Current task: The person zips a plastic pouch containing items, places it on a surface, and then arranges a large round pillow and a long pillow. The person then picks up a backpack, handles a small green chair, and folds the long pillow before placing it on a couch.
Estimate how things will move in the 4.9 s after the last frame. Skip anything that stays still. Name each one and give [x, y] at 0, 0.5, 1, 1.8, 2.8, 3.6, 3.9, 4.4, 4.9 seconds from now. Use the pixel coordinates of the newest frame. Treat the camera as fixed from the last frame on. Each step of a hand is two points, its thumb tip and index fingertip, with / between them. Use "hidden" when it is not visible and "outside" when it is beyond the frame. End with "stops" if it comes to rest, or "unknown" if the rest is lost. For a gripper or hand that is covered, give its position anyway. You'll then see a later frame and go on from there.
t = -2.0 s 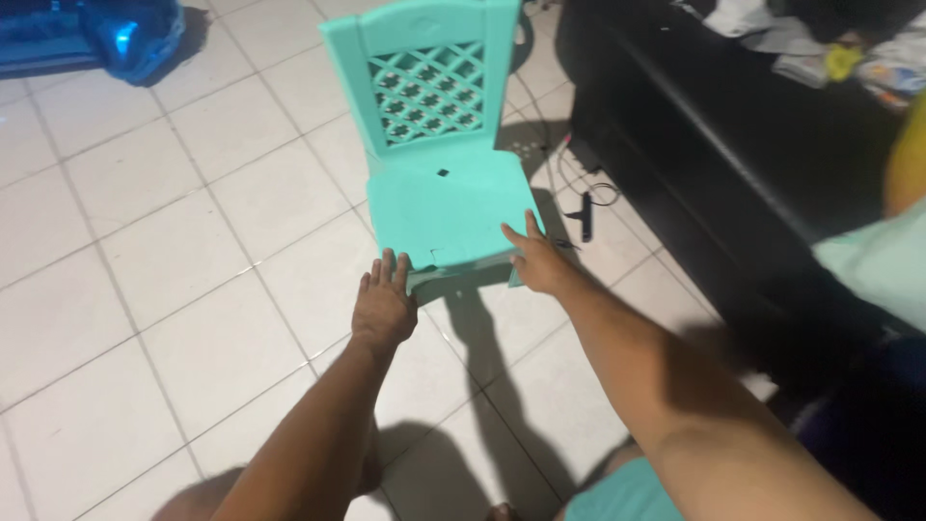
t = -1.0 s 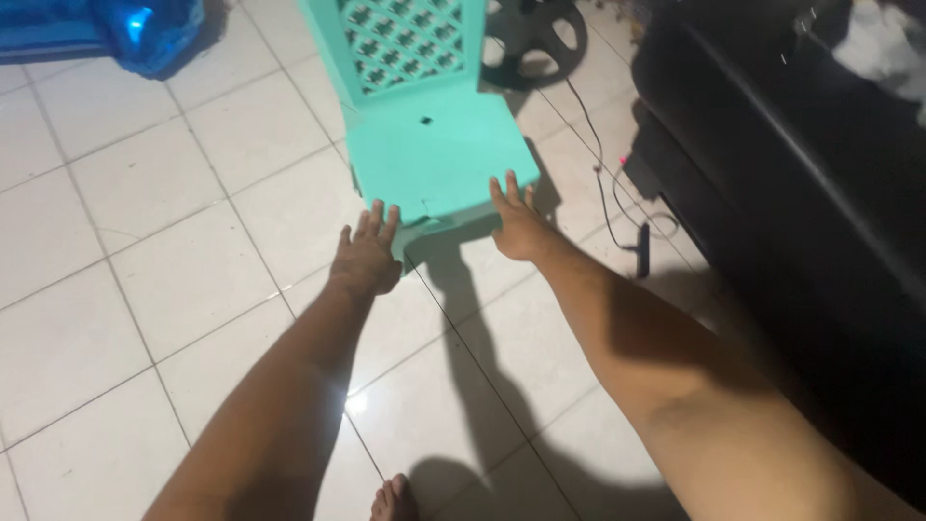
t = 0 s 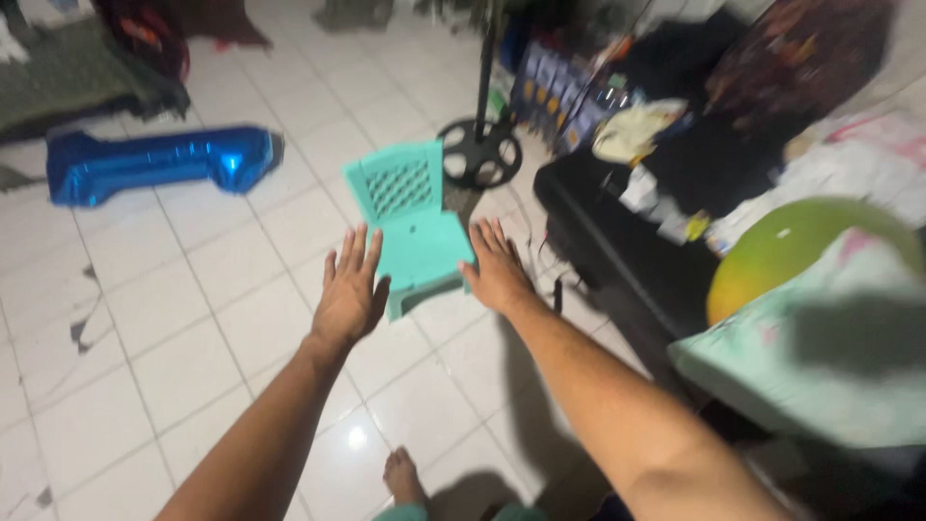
long mint floral pillow: [825, 347] [825, 347] [825, 347] [814, 369] hidden [528, 272] [413, 304] [329, 277] [244, 330]
left hand: [388, 281]/[375, 234] [415, 295]/[410, 239] [533, 276]/[534, 220] [596, 234]/[596, 179] [741, 225]/[724, 131] [539, 238]/[522, 209] [374, 261]/[381, 246] [201, 292]/[263, 257] outside/[70, 349]
right hand: [460, 266]/[474, 226] [519, 273]/[540, 230] [658, 286]/[685, 246] [775, 327]/[791, 287] unknown

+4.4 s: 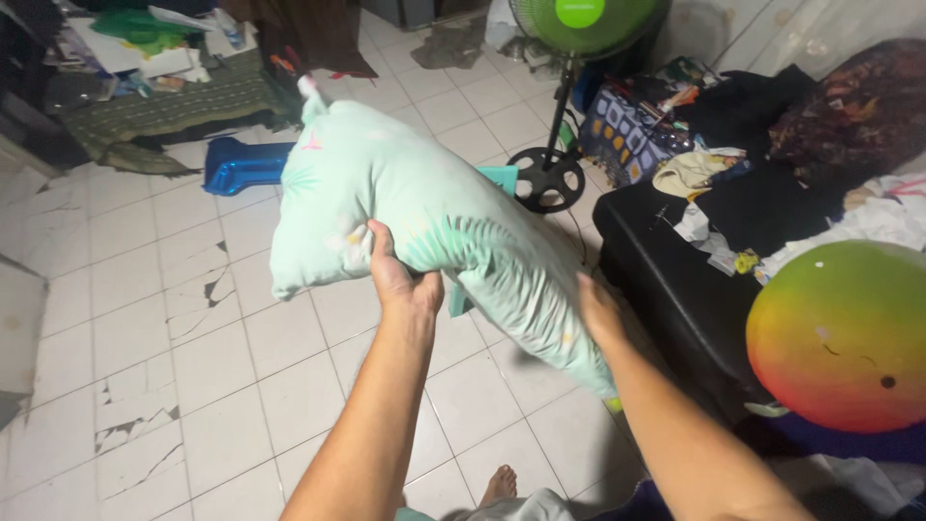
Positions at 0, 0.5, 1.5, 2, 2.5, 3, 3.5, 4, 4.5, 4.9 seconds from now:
long mint floral pillow: [441, 232] [357, 265] [412, 354] [383, 382] [443, 375] [509, 401] [491, 416] [508, 426] [502, 401] [489, 416]
left hand: [372, 223]/[404, 209] [237, 273]/[279, 256] [478, 239]/[494, 212] [389, 318]/[380, 308] [482, 347]/[495, 308] [553, 437]/[551, 315] [538, 372]/[577, 339] [496, 271]/[507, 253] [456, 261]/[464, 250] [421, 264]/[427, 244]
right hand: [577, 276]/[566, 283] [572, 255]/[566, 252] [527, 245]/[542, 210] [607, 255]/[622, 199] [615, 273]/[633, 227] [586, 275]/[615, 258] [607, 283]/[621, 278] [660, 390]/[678, 358] [713, 347]/[705, 342] [732, 316]/[722, 306]

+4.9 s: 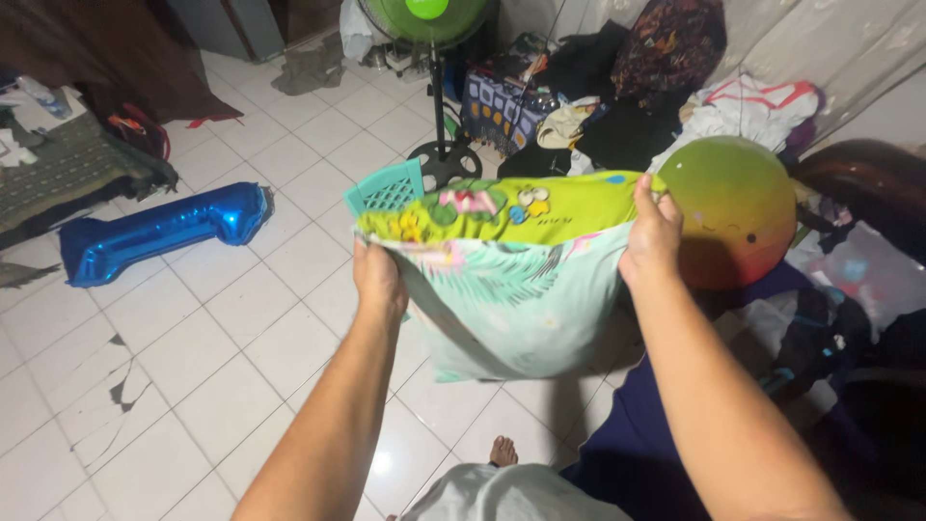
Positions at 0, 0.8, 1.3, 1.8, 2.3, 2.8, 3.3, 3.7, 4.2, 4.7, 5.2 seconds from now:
long mint floral pillow: [514, 282] [594, 263] [560, 254] [522, 252] [445, 265] [389, 283] [380, 287] [334, 344] [326, 366] [340, 303] [356, 331]
left hand: [384, 232]/[384, 213] [453, 226]/[456, 229] [429, 204]/[432, 204] [383, 260]/[382, 246] [327, 271]/[332, 254] [250, 235]/[258, 227] [246, 200]/[254, 192] [290, 217]/[296, 211] [254, 314]/[231, 257] [223, 354]/[293, 343] [215, 339]/[249, 317]
right hand: [647, 178]/[638, 176] [717, 156]/[706, 148] [698, 154]/[690, 152] [605, 140]/[596, 140] [547, 143]/[538, 144] [537, 156]/[527, 156] [552, 203]/[545, 207] [341, 344]/[372, 229] [332, 277]/[341, 262] [458, 255]/[457, 233] [559, 281]/[555, 266]

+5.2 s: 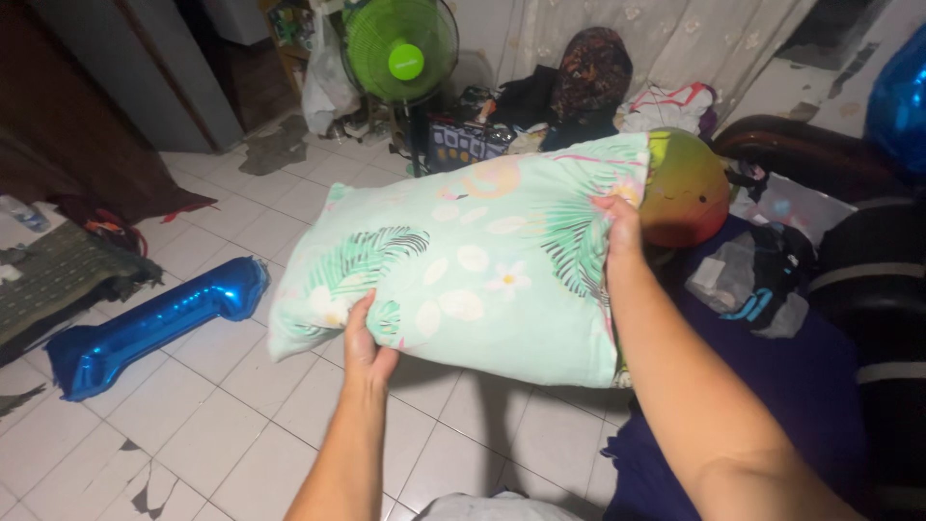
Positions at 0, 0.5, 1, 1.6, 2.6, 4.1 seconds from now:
long mint floral pillow: [470, 268] [471, 280] [450, 297] [459, 290] [470, 265] [504, 304]
left hand: [372, 293]/[384, 280] [394, 281]/[394, 278] [410, 261]/[413, 251] [390, 265]/[407, 254] [402, 284]/[405, 280] [457, 285]/[455, 271]
right hand: [602, 196]/[593, 192] [602, 214]/[604, 213] [477, 227]/[479, 191] [585, 263]/[595, 277] [605, 220]/[612, 204] [651, 288]/[665, 277]

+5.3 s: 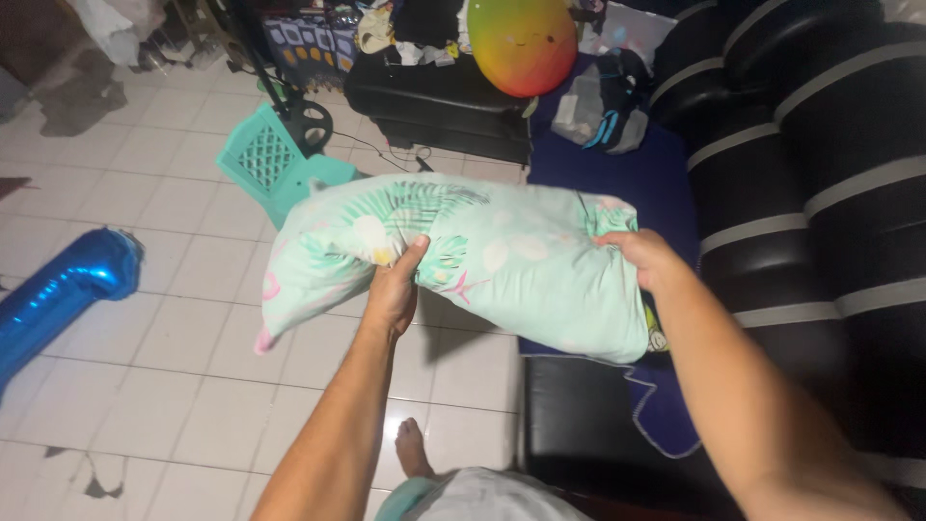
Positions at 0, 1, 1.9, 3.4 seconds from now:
long mint floral pillow: [463, 258] [772, 220] [775, 183] [784, 238]
left hand: [422, 239]/[420, 220] [584, 254]/[576, 249] [570, 286]/[562, 267] [587, 282]/[575, 257]
right hand: [594, 237]/[592, 236] [826, 212]/[861, 185] [913, 141]/outside [818, 252]/[857, 221]

